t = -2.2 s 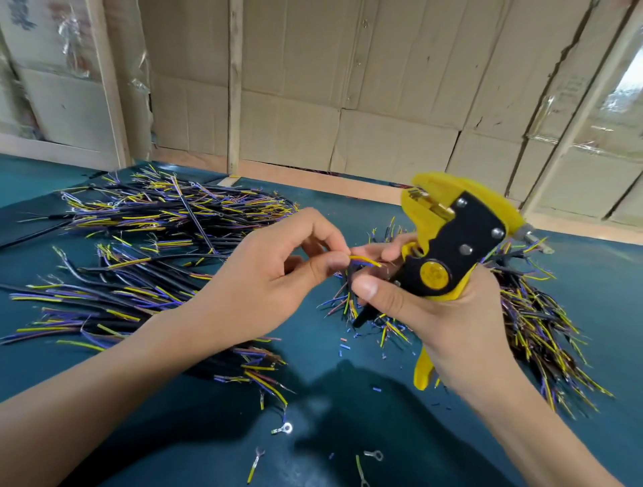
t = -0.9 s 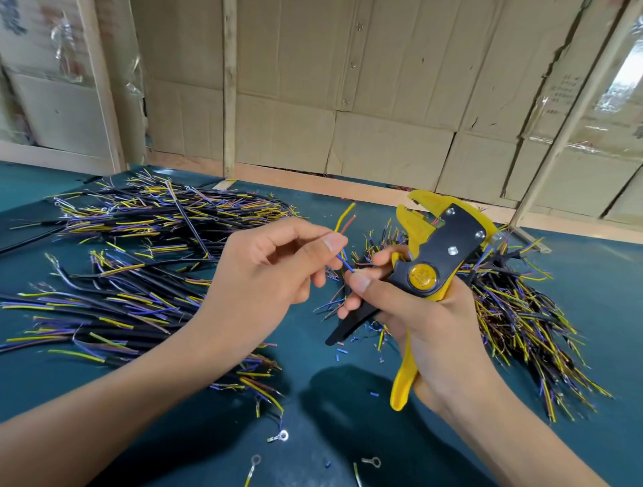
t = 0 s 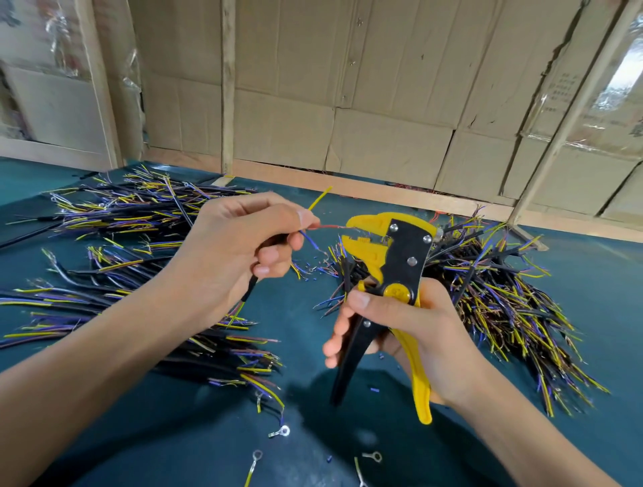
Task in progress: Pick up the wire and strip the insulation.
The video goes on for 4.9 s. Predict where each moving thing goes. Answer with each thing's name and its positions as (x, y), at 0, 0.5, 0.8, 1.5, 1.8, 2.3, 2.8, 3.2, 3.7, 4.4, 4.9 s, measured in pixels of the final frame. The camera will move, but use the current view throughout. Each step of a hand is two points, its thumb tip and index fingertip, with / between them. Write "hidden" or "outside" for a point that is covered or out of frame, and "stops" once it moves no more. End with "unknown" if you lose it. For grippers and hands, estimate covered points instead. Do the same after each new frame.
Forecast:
yellow and black wire stripper: (397, 291) (393, 300) (401, 295) (388, 302) (394, 302) (436, 272) (459, 269) (435, 278) (435, 268) (454, 262) (446, 269)
short black three-core wire: (266, 251) (277, 259) (279, 260) (277, 248) (281, 251) (281, 228) hidden hidden hidden hidden hidden
short black three-core wire: hidden hidden hidden hidden hidden hidden hidden hidden (301, 249) (321, 248) (329, 262)
left hand: (305, 221)/(309, 231) (320, 237)/(322, 248) (323, 236)/(324, 248) (315, 214)/(319, 230) (320, 217)/(325, 232) (322, 221)/(329, 215) (312, 307)/(324, 278) (264, 354)/(269, 344) (342, 249)/(351, 243) (357, 255)/(358, 252) (354, 258)/(358, 252)
right hand: (344, 301)/(343, 317) (341, 317)/(351, 331) (353, 325)/(366, 338) (342, 306)/(339, 316) (346, 316)/(349, 319) (387, 267)/(386, 279) (421, 251)/(410, 266) (402, 261)/(386, 288) (370, 265)/(370, 265) (393, 252)/(410, 263) (380, 266)/(401, 265)

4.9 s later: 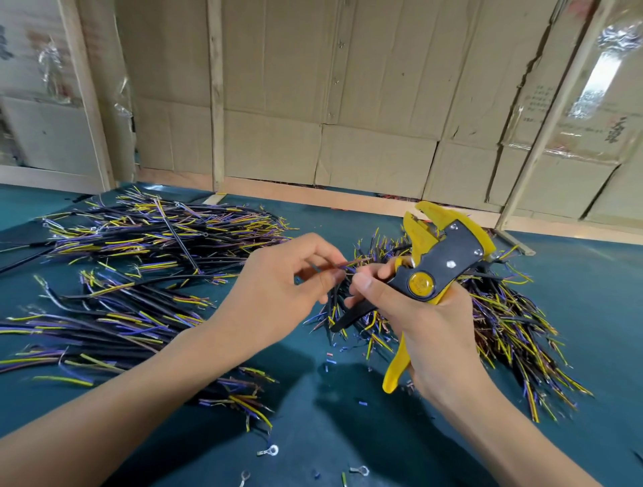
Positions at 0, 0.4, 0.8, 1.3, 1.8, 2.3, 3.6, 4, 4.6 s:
yellow and black wire stripper: (421, 283) (413, 286) (406, 294) (379, 306) (386, 309) (394, 300) (394, 295) (455, 247) (397, 276)
short black three-core wire: (311, 279) (303, 294) (299, 295) (281, 242) (289, 246) (283, 241) (283, 246) hidden hidden
left hand: (337, 274)/(341, 267) (336, 254)/(342, 255) (335, 251)/(338, 252) (313, 215)/(315, 218) (321, 221)/(322, 225) (318, 225)/(321, 224) (303, 237)/(313, 233) (339, 285)/(357, 244) (254, 316)/(252, 316)
right hand: (360, 282)/(378, 281) (358, 284)/(374, 285) (349, 291)/(366, 294) (325, 304)/(332, 328) (333, 300)/(339, 330) (346, 301)/(353, 325) (359, 309)/(352, 304) (443, 219)/(408, 208) (363, 269)/(350, 288)

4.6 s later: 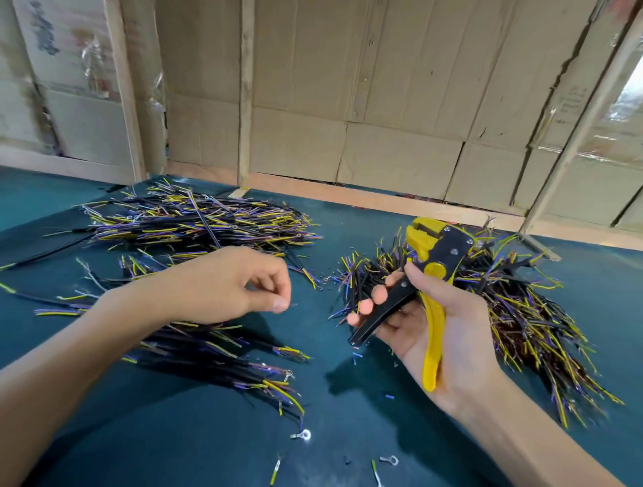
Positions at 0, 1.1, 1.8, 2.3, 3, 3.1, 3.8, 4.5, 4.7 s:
yellow and black wire stripper: (432, 274) (401, 283) (393, 286) (414, 280) (420, 279) (419, 279) (392, 305) (380, 308) (387, 309)
short black three-core wire: hidden (276, 280) (296, 225) (300, 239) (299, 249) (306, 254) (278, 223) (273, 222) (279, 227)
left hand: (285, 308)/(285, 307) (314, 274)/(324, 261) (283, 204)/(290, 197) (286, 216)/(292, 208) (341, 292)/(345, 260) (343, 298)/(348, 266) (317, 243)/(317, 233) (318, 244)/(318, 231) (320, 248)/(320, 236)
right hand: (397, 266)/(385, 284) (348, 318)/(358, 308) (339, 322)/(349, 309) (355, 301)/(359, 294) (364, 307)/(368, 297) (366, 307)/(368, 297) (352, 318)/(344, 318) (344, 329)/(329, 331) (351, 333)/(341, 341)

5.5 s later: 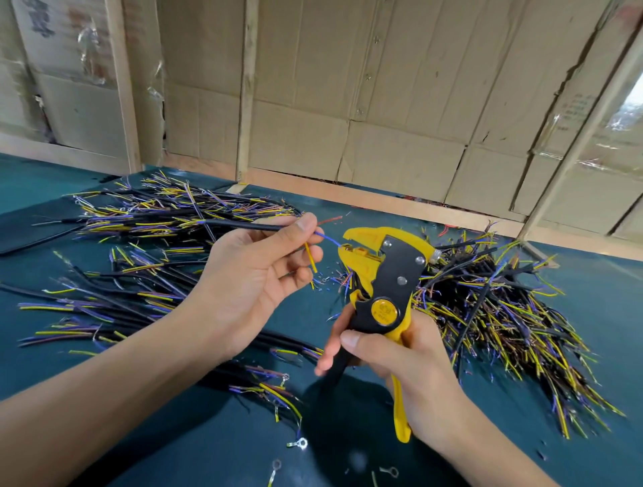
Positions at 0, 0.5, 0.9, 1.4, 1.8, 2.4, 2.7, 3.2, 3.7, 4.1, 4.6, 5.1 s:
yellow and black wire stripper: (384, 311) (386, 309) (397, 309) (389, 305) (390, 310) (468, 280) (474, 281) (477, 280) (483, 269) (423, 288) (428, 287) (421, 288)
short black three-core wire: (251, 226) (254, 231) (255, 234) (251, 231) (254, 234) (333, 221) hidden hidden hidden hidden hidden hidden
short black three-core wire: hidden hidden hidden hidden hidden (275, 339) (275, 339) (275, 344) (320, 264) (327, 260) (347, 229) (332, 238)
left hand: (313, 223)/(316, 227) (315, 225)/(306, 224) (320, 231)/(300, 225) (317, 225)/(301, 225) (320, 232)/(302, 227) (349, 229)/(350, 226) (332, 305)/(334, 277) (302, 359)/(313, 336) (351, 263)/(360, 261) (341, 228)/(356, 220) (375, 266)/(372, 254) (359, 276)/(359, 255)
right hand: (344, 339)/(335, 338) (345, 337)/(335, 333) (348, 330)/(352, 349) (343, 330)/(334, 328) (341, 331)/(339, 344) (422, 275)/(400, 287) (425, 275)/(430, 280) (423, 281)/(433, 277) (425, 273)/(427, 273) (366, 310)/(364, 302) (362, 314)/(362, 301) (372, 302)/(380, 300)

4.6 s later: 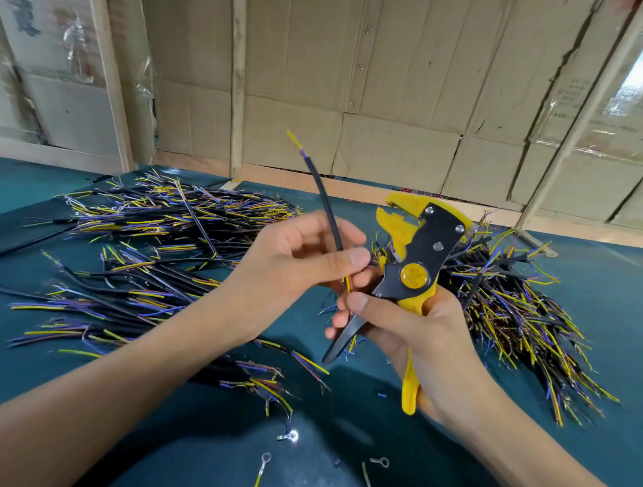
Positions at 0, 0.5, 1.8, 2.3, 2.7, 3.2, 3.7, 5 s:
yellow and black wire stripper: (413, 276) (409, 278) (435, 265) (394, 289) (401, 289) (397, 291) (400, 289) (405, 288)
short black three-core wire: (331, 219) (318, 229) (311, 229) (290, 198) (290, 199) (257, 197) (261, 226) (266, 237)
left hand: (360, 256)/(357, 244) (346, 267)/(347, 246) (336, 276)/(334, 283) (321, 248)/(321, 249) (319, 248)/(319, 260) (318, 206)/(324, 208) (326, 215)/(325, 202) (337, 228)/(329, 216)
right hand: (347, 305)/(348, 292) (361, 293)/(368, 291) (387, 271)/(385, 276) (355, 310)/(347, 319) (363, 315)/(364, 328) (358, 303)/(351, 308) (356, 304)/(348, 303) (360, 316)/(352, 322)

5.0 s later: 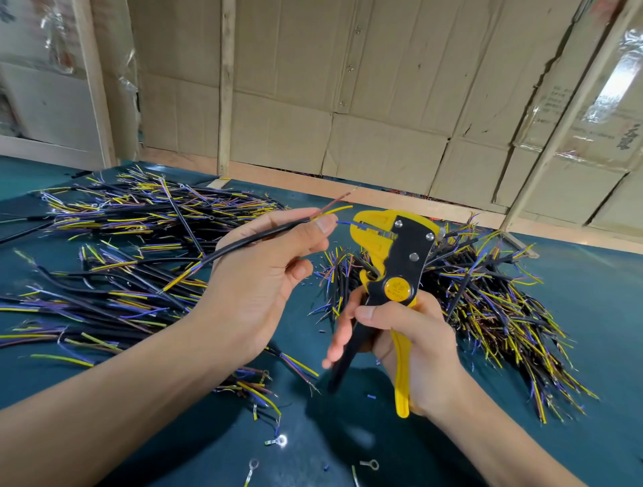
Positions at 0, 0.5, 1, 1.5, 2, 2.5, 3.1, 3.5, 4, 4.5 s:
yellow and black wire stripper: (397, 289) (438, 270) (477, 267) (466, 260) (441, 262) (390, 289) (392, 288) (390, 290) (397, 286) (390, 299)
short black three-core wire: (256, 237) (264, 220) hidden hidden hidden hidden hidden hidden hidden hidden
short black three-core wire: (253, 343) (253, 343) (253, 343) (285, 270) (310, 261) (332, 281) (334, 281) (327, 283) (286, 271) (262, 269)
left hand: (330, 228)/(321, 216) (312, 222)/(310, 220) (297, 338)/(305, 319) (317, 268)/(318, 262) (322, 229)/(321, 217) (332, 242)/(327, 229) (327, 246)/(323, 225) (318, 249)/(322, 234) (311, 218)/(324, 214) (312, 225)/(299, 194)
right hand: (352, 318)/(344, 323) (394, 268)/(380, 276) (437, 258)/(423, 258) (418, 261)/(403, 259) (381, 275)/(380, 276) (325, 317)/(332, 307) (328, 317)/(335, 305) (328, 318)/(333, 307) (342, 310)/(341, 303) (336, 330)/(331, 320)

